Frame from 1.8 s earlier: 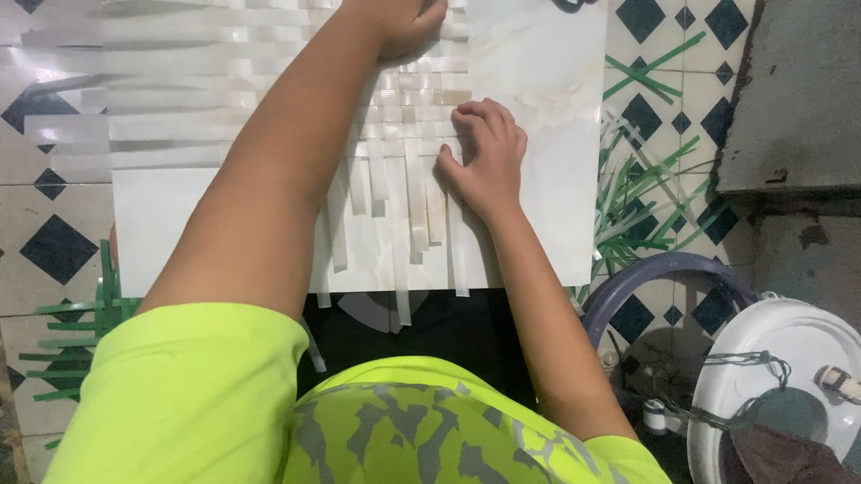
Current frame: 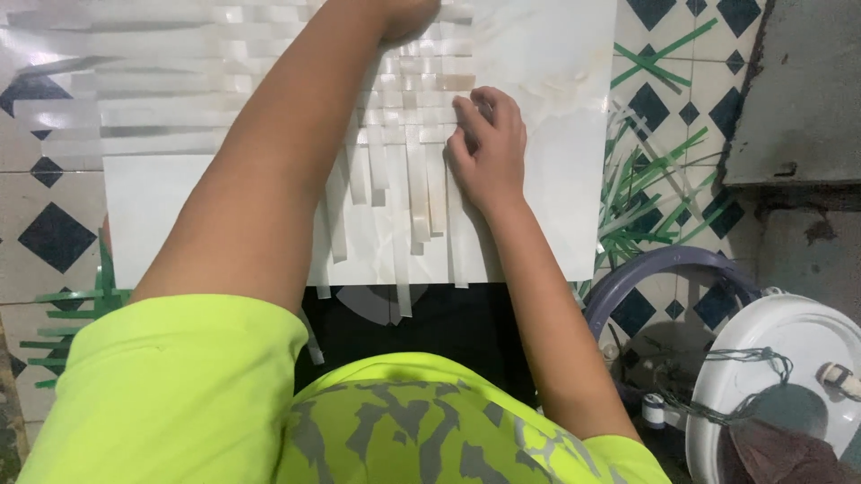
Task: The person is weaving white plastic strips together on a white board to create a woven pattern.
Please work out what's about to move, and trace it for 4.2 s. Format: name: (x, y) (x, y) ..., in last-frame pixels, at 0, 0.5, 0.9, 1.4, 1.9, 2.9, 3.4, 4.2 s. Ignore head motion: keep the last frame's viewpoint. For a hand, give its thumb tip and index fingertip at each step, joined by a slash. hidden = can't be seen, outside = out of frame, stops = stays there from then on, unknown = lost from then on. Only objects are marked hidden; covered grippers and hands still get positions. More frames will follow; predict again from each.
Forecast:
woven mat of white plastic strips: (296, 67) (299, 62) (293, 73) (287, 88) stops
right hand: (464, 134)/(454, 112) (454, 130)/(459, 98) (473, 169)/(470, 153) (465, 243)/(445, 222) (457, 218)/(444, 201) (458, 242)/(441, 236) (468, 266)/(447, 242) (475, 225)/(462, 233)

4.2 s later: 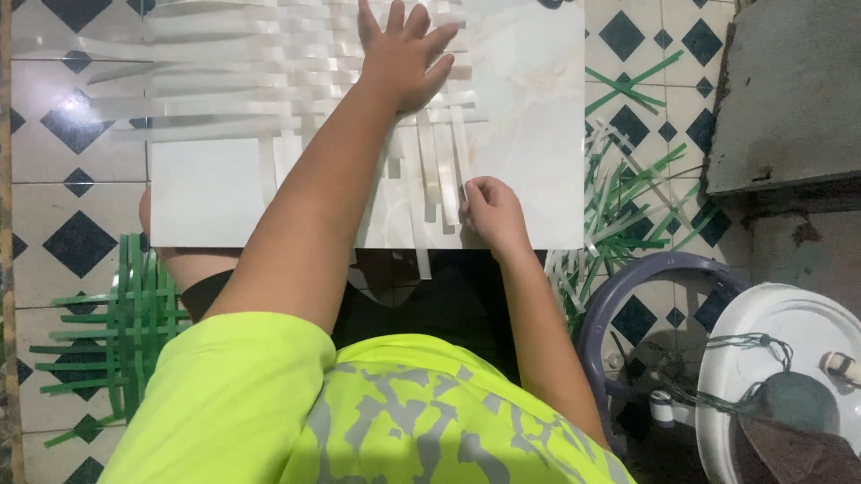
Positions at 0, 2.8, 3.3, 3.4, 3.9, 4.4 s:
white plastic strip: (460, 141) (452, 130) (457, 153) (462, 161) (455, 171) (456, 154)
right hand: (472, 184)/(460, 195) (465, 204)/(469, 236) (466, 232)/(463, 252) (470, 237)/(460, 250) (477, 273)/(469, 288) (511, 259)/(496, 274)

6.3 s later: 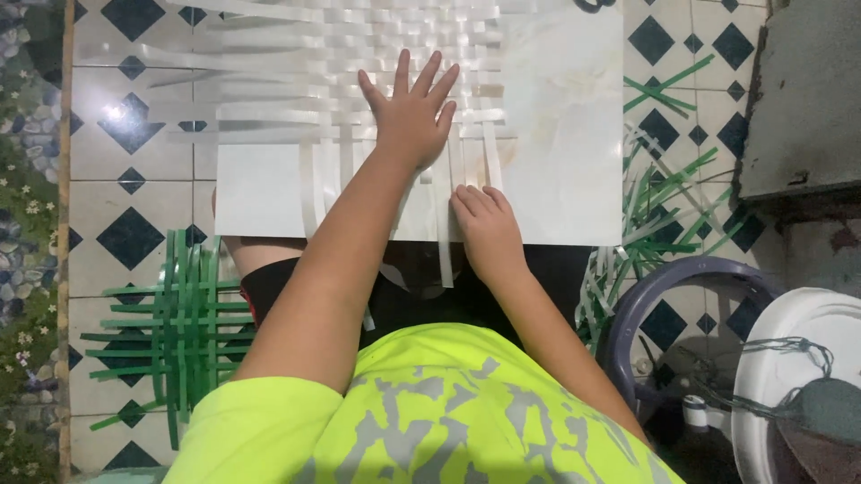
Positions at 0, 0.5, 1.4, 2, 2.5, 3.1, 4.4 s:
white plastic strip: (441, 199) (441, 199) (441, 199) (441, 199) (441, 199) (441, 199) (473, 170)
left hand: (451, 101)/(455, 65) (453, 104)/(458, 70) (450, 90)/(451, 53) (455, 85)/(453, 48) (454, 86)/(453, 47) (447, 83)/(445, 46) (445, 65)/(442, 29)
right hand: (478, 220)/(454, 196) (484, 224)/(454, 197) (507, 211)/(488, 203) (498, 223)/(488, 232) (504, 230)/(491, 243) (499, 236)/(497, 239) (498, 218)/(486, 238)

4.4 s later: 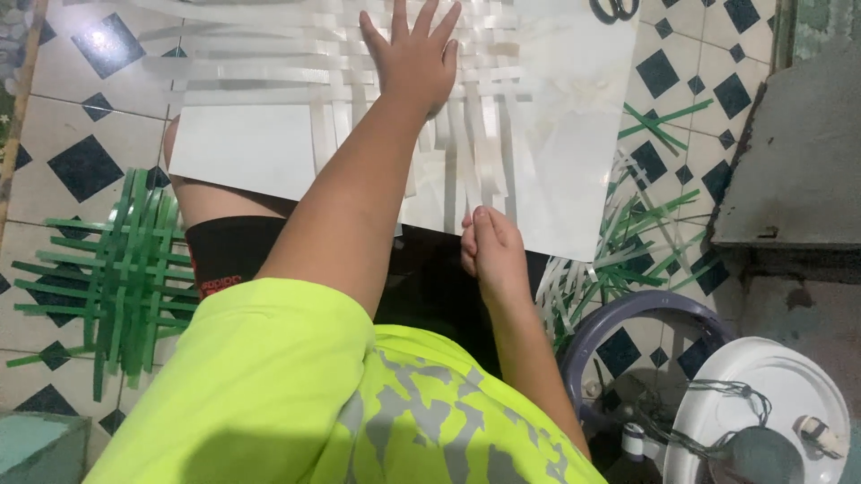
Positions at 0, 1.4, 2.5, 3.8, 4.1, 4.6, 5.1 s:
white plastic strip: (461, 153) (429, 105) stops
left hand: (453, 40)/(456, 2) (440, 52)/(436, 23) (441, 20)/outside (419, 54)/outside (426, 43)/outside (409, 47)/outside (412, 51)/outside
right hand: (479, 210)/(462, 228) (472, 205)/(471, 186) (448, 120)/(440, 105) (427, 184)/(418, 167) (435, 169)/(429, 138) (432, 166)/(423, 124) (416, 124)/(425, 108)

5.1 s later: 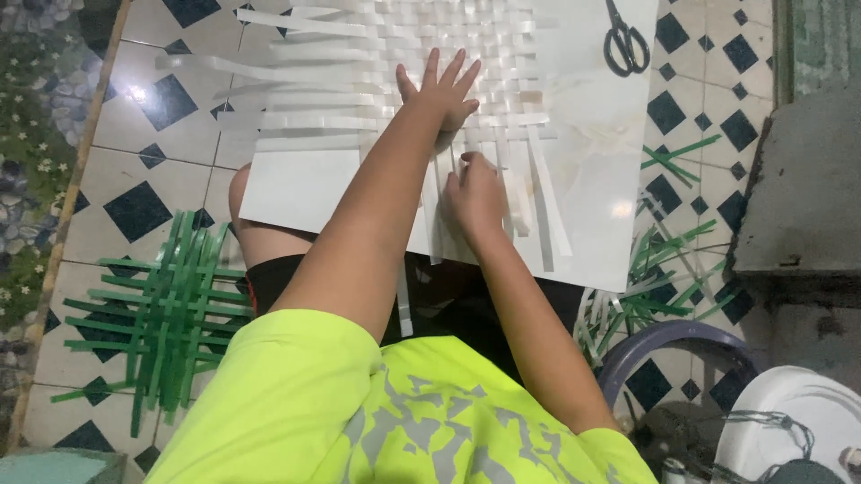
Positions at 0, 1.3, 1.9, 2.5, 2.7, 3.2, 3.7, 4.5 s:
white plastic strip: (491, 163) (491, 163) (491, 163) (491, 163) (491, 163) (491, 163) (491, 163) (504, 194)
left hand: (456, 110)/(475, 63) (472, 94)/(482, 65) stops
right hand: (458, 172)/(465, 158) (465, 209)/(438, 203) (471, 229)/(446, 210) (496, 202)/(479, 168) (487, 171)/(482, 166) (483, 187)/(479, 176) (504, 239)/(506, 226) (512, 254)/(499, 272)

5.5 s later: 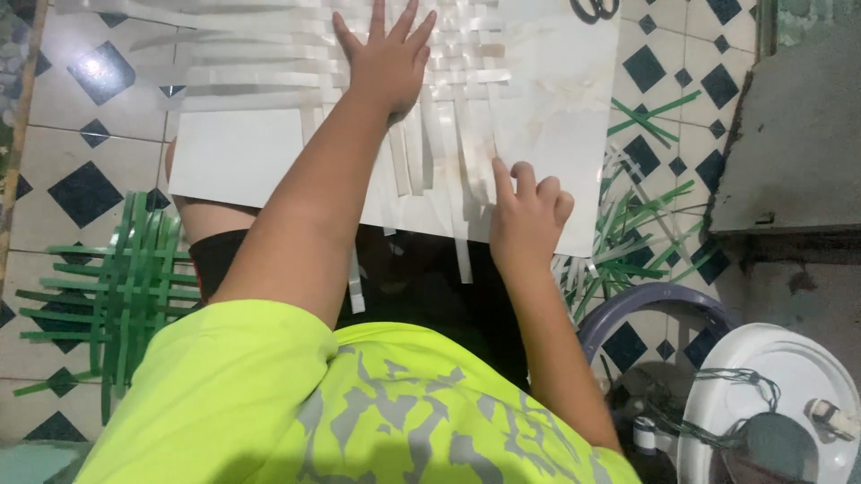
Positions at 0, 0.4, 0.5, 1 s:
right hand: (509, 205)/(502, 169) (487, 205)/(496, 176) (488, 209)/(486, 158) (500, 189)/(484, 138)

